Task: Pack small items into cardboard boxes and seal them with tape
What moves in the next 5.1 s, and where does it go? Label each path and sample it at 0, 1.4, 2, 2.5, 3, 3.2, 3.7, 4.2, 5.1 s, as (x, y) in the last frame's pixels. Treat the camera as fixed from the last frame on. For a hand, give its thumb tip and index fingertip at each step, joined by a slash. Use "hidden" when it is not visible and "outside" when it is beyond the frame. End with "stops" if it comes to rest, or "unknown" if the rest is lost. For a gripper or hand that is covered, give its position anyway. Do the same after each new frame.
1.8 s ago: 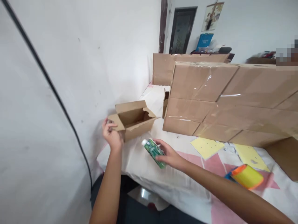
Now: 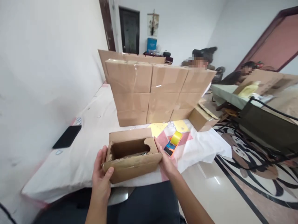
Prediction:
long brown cardboard box: (132, 156) (136, 152) (135, 153) (135, 153) (135, 153) (135, 153) (135, 153) (135, 153) (133, 147)
orange and blue tape dispenser with yellow roll: (173, 144) (186, 152) (187, 173) (211, 196) outside (219, 176) (184, 144) stops
left hand: (113, 163)/(102, 150) (147, 163)/(146, 152) (187, 189)/(182, 188) (182, 192)/(177, 197) (167, 194)/(168, 197) (169, 187)/(171, 185) (150, 178)/(151, 171) (135, 173)/(133, 170) (138, 161)/(141, 149)
right hand: (160, 143)/(154, 135) (185, 152)/(181, 148) (196, 183)/(182, 183) unknown

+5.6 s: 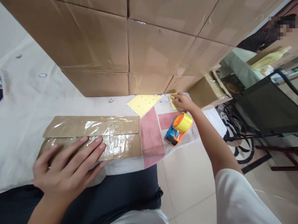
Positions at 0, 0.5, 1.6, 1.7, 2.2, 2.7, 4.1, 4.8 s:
long brown cardboard box: (93, 139) (93, 138) (93, 141) (94, 140) (95, 141) (101, 139) (95, 127) (94, 131)
small white sticker: hidden (171, 95) (143, 139) (142, 139) (138, 143) (136, 145) hidden hidden
left hand: (94, 162)/(96, 151) (99, 153)/(105, 145) (96, 161)/(99, 154) (95, 162)/(99, 155) (95, 163)/(93, 152) (96, 161)/(95, 148) (102, 154)/(86, 145) (103, 155)/(95, 152)
right hand: (174, 100)/(171, 96) (170, 95)/(170, 97) (144, 136)/(141, 146) (142, 135)/(140, 146) (137, 145)/(137, 136) (138, 141)/(137, 130) (106, 152)/(119, 140) (104, 157)/(121, 142)

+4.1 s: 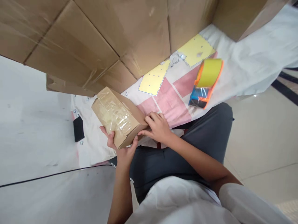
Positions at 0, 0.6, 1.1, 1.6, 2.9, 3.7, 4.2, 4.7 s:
long brown cardboard box: (119, 117) (121, 120) (123, 120) (133, 102) outside outside outside outside
left hand: (135, 135)/(115, 130) (136, 135)/(124, 133) (134, 135)/(133, 135) unknown
right hand: (137, 133)/(145, 122) (137, 136)/(147, 123) (137, 136)/(146, 121) (164, 134)/(179, 105) outside unknown

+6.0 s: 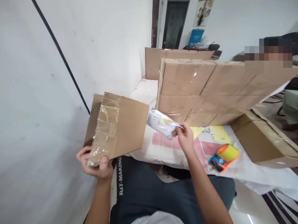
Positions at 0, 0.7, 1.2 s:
brown cardboard box with taped flaps: hidden (170, 161) (173, 154)
white snack packet: (162, 123) (170, 154) (176, 154)
right hand: (176, 126)/(176, 127) (188, 151)/(180, 152) (203, 172)/(194, 144)

